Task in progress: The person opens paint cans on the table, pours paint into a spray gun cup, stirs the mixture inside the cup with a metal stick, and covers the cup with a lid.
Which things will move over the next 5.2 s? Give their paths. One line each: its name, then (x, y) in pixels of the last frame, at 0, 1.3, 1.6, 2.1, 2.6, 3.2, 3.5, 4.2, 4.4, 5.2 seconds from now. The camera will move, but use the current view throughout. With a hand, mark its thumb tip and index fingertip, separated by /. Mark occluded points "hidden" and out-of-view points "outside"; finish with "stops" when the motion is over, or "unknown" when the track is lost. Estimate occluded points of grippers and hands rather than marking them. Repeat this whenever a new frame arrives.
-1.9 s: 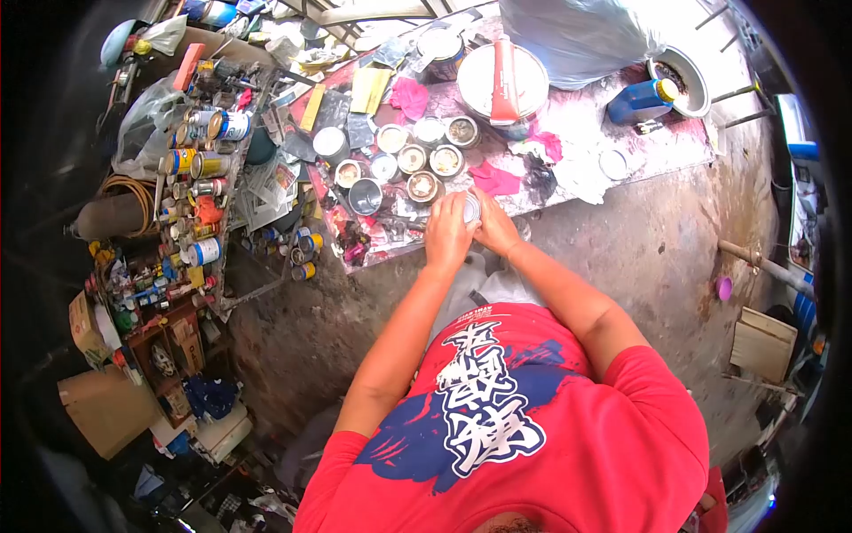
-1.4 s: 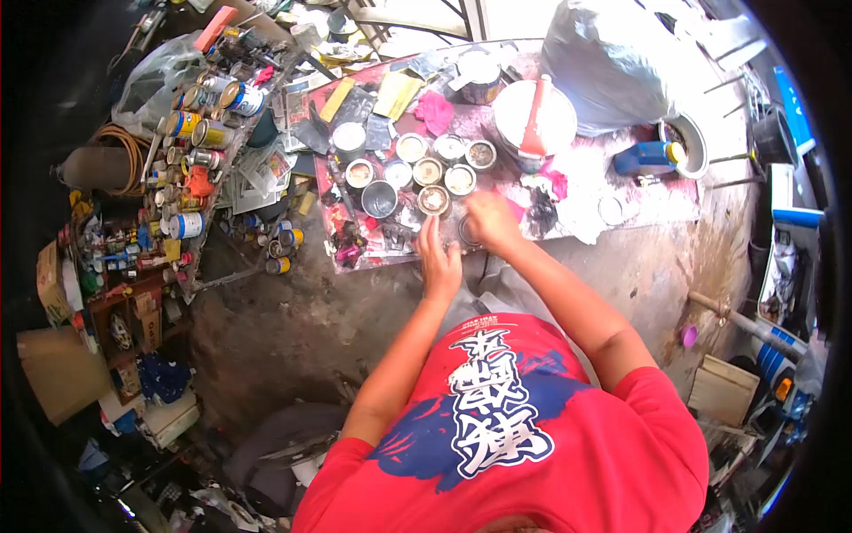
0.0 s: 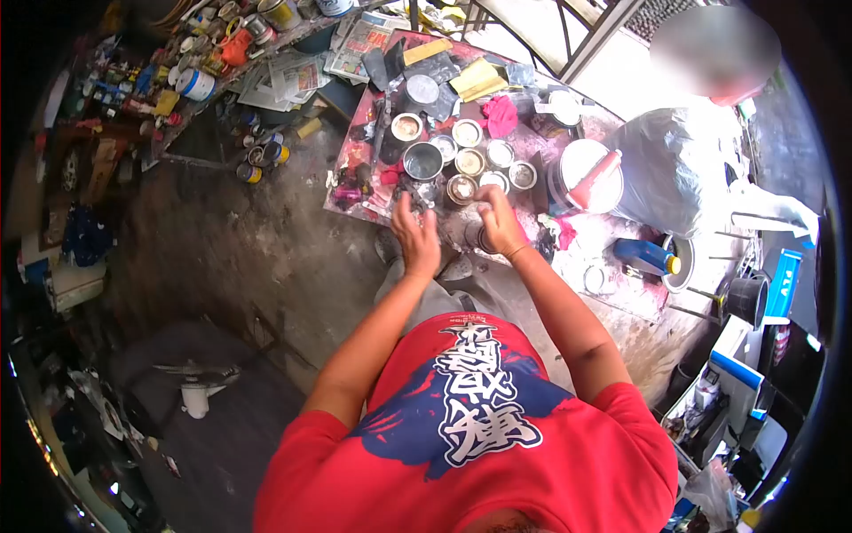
spray gun with metal cup: (422, 168) (278, 193) (231, 233) (263, 245) (282, 229) (255, 228) (233, 222) (247, 229) (262, 243) (325, 334)
small labelled paint can with silver lid: (477, 235) (254, 203) (233, 194) (283, 147) (273, 137) hidden hidden hidden hidden hidden
left hand: (434, 213)/(405, 195) (259, 217)/(265, 208) (223, 240)/(230, 237) (261, 240)/(269, 244) (278, 234)/(283, 239) (251, 232)/(247, 236) (228, 234)/(225, 227) (259, 251)/(262, 251) (276, 266)/(277, 266) (340, 358)/(330, 348)
right hand: (481, 210)/(481, 197) (282, 212)/(274, 153) (240, 197)/(239, 163) (282, 150)/(291, 130) (278, 140)/(287, 128) (276, 209)/(283, 198) (261, 220)/(268, 206) (541, 106)/(537, 116) (546, 104)/(540, 105) (380, 276)/(361, 241)

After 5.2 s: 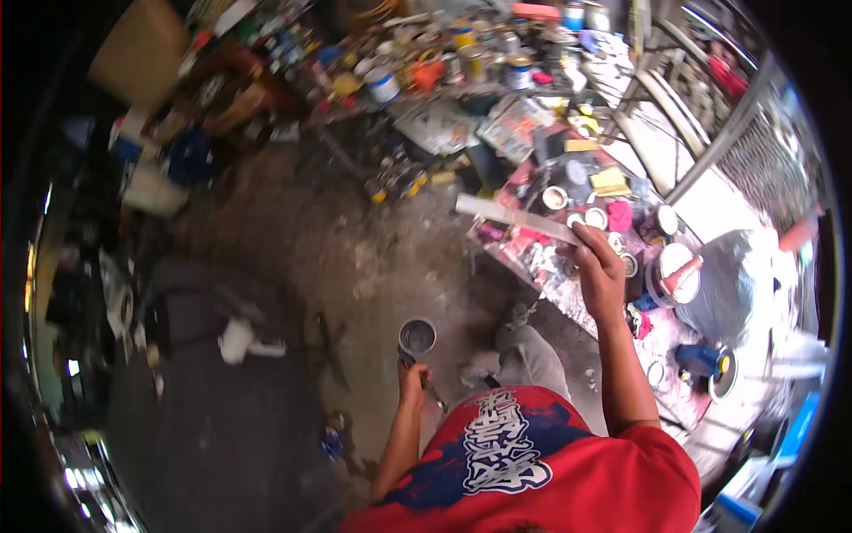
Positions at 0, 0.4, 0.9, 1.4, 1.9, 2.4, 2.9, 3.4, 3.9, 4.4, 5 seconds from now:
spray gun with metal cup: (417, 341) (396, 364) (389, 376) (392, 379) (388, 379) (389, 376) (417, 381) (436, 383) (418, 376) (392, 360) (383, 361)
flat metal stirring stick: (519, 220) (435, 345) (403, 386) (405, 390) (403, 390) (406, 390) (405, 393) (419, 399) (417, 382) (406, 358) (402, 369)
left hand: (423, 367)/(415, 356) (400, 391)/(374, 378) (385, 404)/(354, 391) (386, 405)/(352, 392) (379, 404)/(345, 391) (380, 403)/(347, 389) (402, 407)/(375, 392) (418, 408)/(393, 394) (404, 402)/(370, 390) (379, 385)/(343, 376) (371, 385)/(335, 376)
right hand: (580, 250)/(571, 224) (499, 353)/(482, 331) (438, 394)/(430, 386) (427, 400)/(420, 388) (419, 397)/(417, 388) (423, 399)/(422, 390) (417, 396)/(421, 390) (428, 400)/(430, 393) (429, 382)/(427, 374) (425, 367)/(420, 357) (416, 377)/(411, 368)

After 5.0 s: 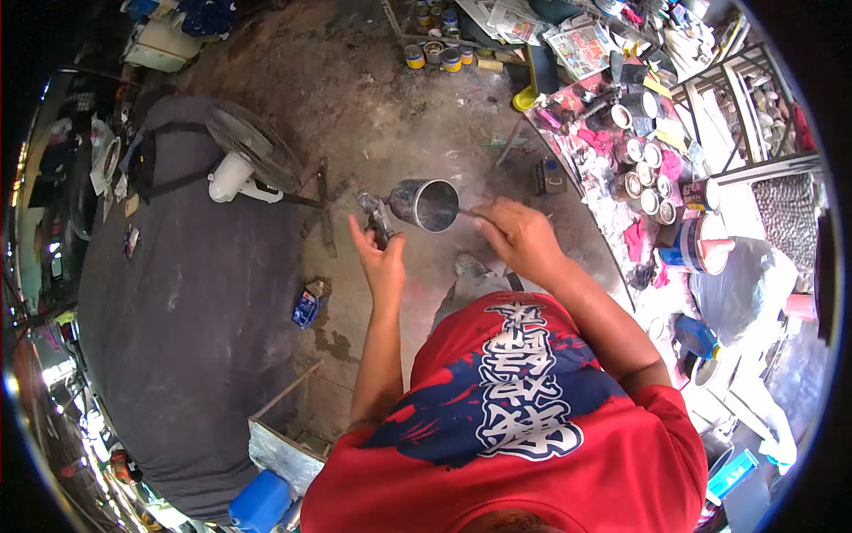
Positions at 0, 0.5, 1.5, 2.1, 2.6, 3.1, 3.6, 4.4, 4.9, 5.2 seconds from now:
spray gun with metal cup: (419, 208) (416, 213) (420, 217) (424, 219) (424, 219) (428, 222) (431, 221) (416, 228) (420, 224) (421, 223)
flat metal stirring stick: (463, 212) (463, 212) (467, 214) (463, 228) (466, 237) (472, 243) (473, 241) (465, 227) (464, 225) (463, 242)
left hand: (400, 235)/(352, 218) (398, 240)/(352, 220) (401, 245)/(356, 224) (403, 246)/(360, 226) (404, 246)/(359, 226) (406, 249)/(361, 226) (406, 249)/(364, 224) (400, 260)/(358, 239) (401, 253)/(357, 235) (401, 252)/(357, 232)
right hand: (479, 226)/(476, 214) (477, 229)/(477, 216) (483, 231)/(482, 219) (481, 244)/(480, 231) (484, 254)/(481, 238) (490, 258)/(485, 243) (489, 261)/(487, 243) (481, 241)/(479, 229) (485, 239)/(481, 226) (484, 257)/(480, 244)

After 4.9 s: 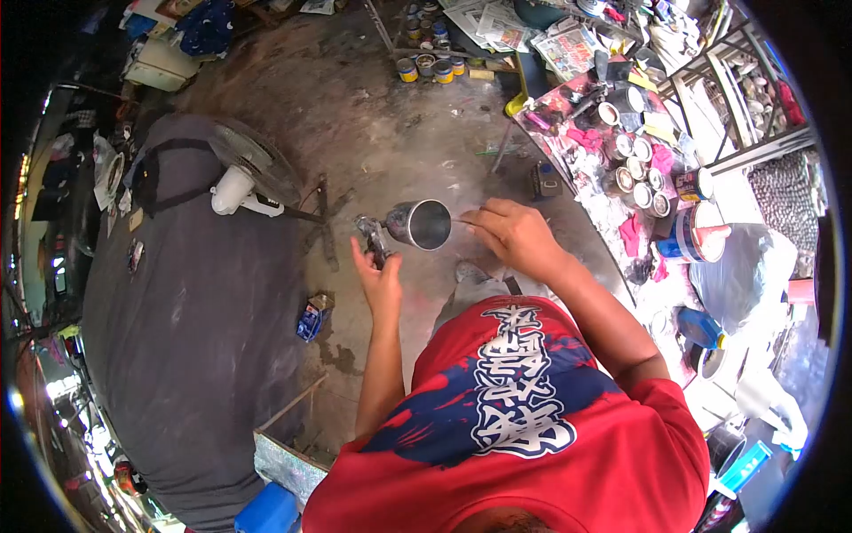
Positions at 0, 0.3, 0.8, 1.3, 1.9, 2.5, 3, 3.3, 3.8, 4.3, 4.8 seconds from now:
flat metal stirring stick: (453, 220) (453, 236) (449, 235) (444, 237) (445, 224) (448, 209) (452, 210) (449, 246) (451, 242) stops
right hand: (473, 232)/(469, 220) (473, 249)/(469, 238) (470, 249)/(467, 236) (466, 251)/(460, 238) (464, 242)/(465, 228) (469, 232)/(470, 216) (471, 225)/(469, 209) (470, 258)/(465, 244) stops

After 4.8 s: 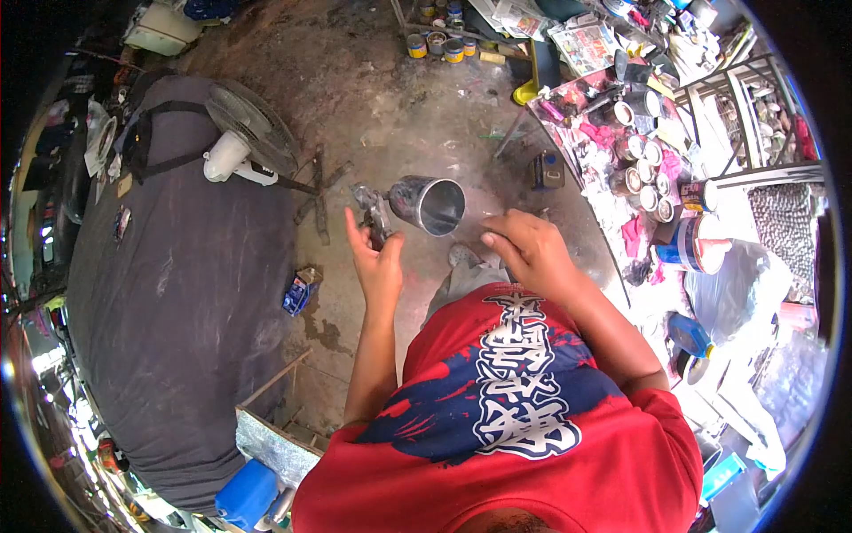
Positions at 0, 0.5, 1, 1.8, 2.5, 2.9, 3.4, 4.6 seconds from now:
spray gun with metal cup: (422, 207) (419, 205) (416, 204) (419, 208) (442, 222) (444, 223) (443, 222) (437, 204)
flat metal stirring stick: (469, 221) (469, 222) (467, 218) (476, 197) (469, 225) (463, 221) (462, 221) (465, 192)
left hand: (397, 236)/(348, 211) (395, 233)/(344, 209) (393, 232)/(343, 208) (395, 237)/(352, 212) (419, 247)/(383, 229) (420, 249)/(385, 231) (418, 247)/(385, 229) (413, 229)/(380, 214)
right hand: (489, 240)/(484, 224) (485, 245)/(480, 227) (482, 241)/(481, 226) (494, 213)/(491, 199) (489, 229)/(488, 218) (488, 222)/(486, 215) (483, 222)/(481, 215) (480, 197)/(483, 192)

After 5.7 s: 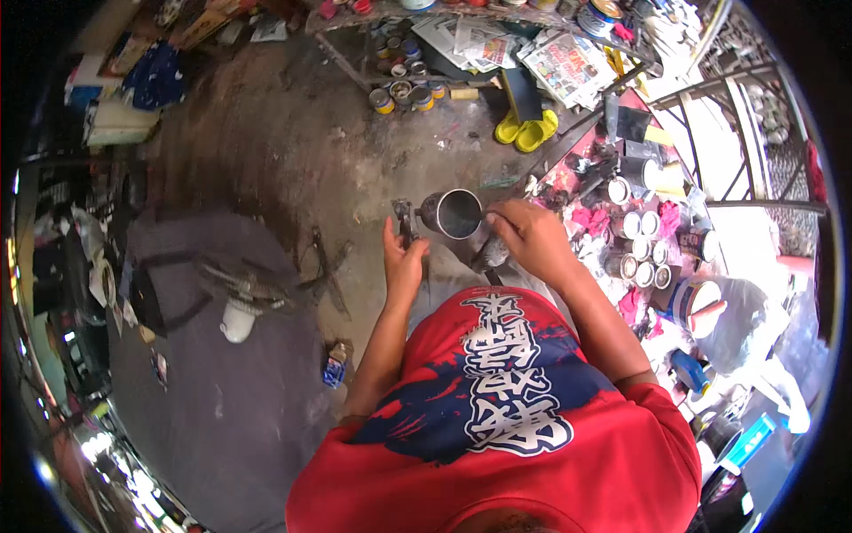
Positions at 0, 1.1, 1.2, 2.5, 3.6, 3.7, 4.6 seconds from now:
spray gun with metal cup: (446, 216) (402, 69) (403, 66) outside (406, 47) (406, 73) (388, 114)
flat metal stirring stick: (481, 217) (397, 36) (405, 25) outside hidden hidden hidden
left hand: (423, 238)/(388, 218) (368, 74)/(360, 61) (370, 70)/(363, 57) outside (400, 49)/(398, 48) (400, 72)/(394, 69) (383, 110)/(371, 104)
right hand: (494, 220)/(495, 215) (410, 34)/(417, 35) (414, 25)/(420, 28) (624, 1)/(619, 2) outside (579, 19)/(572, 21) (484, 62)/(486, 63)

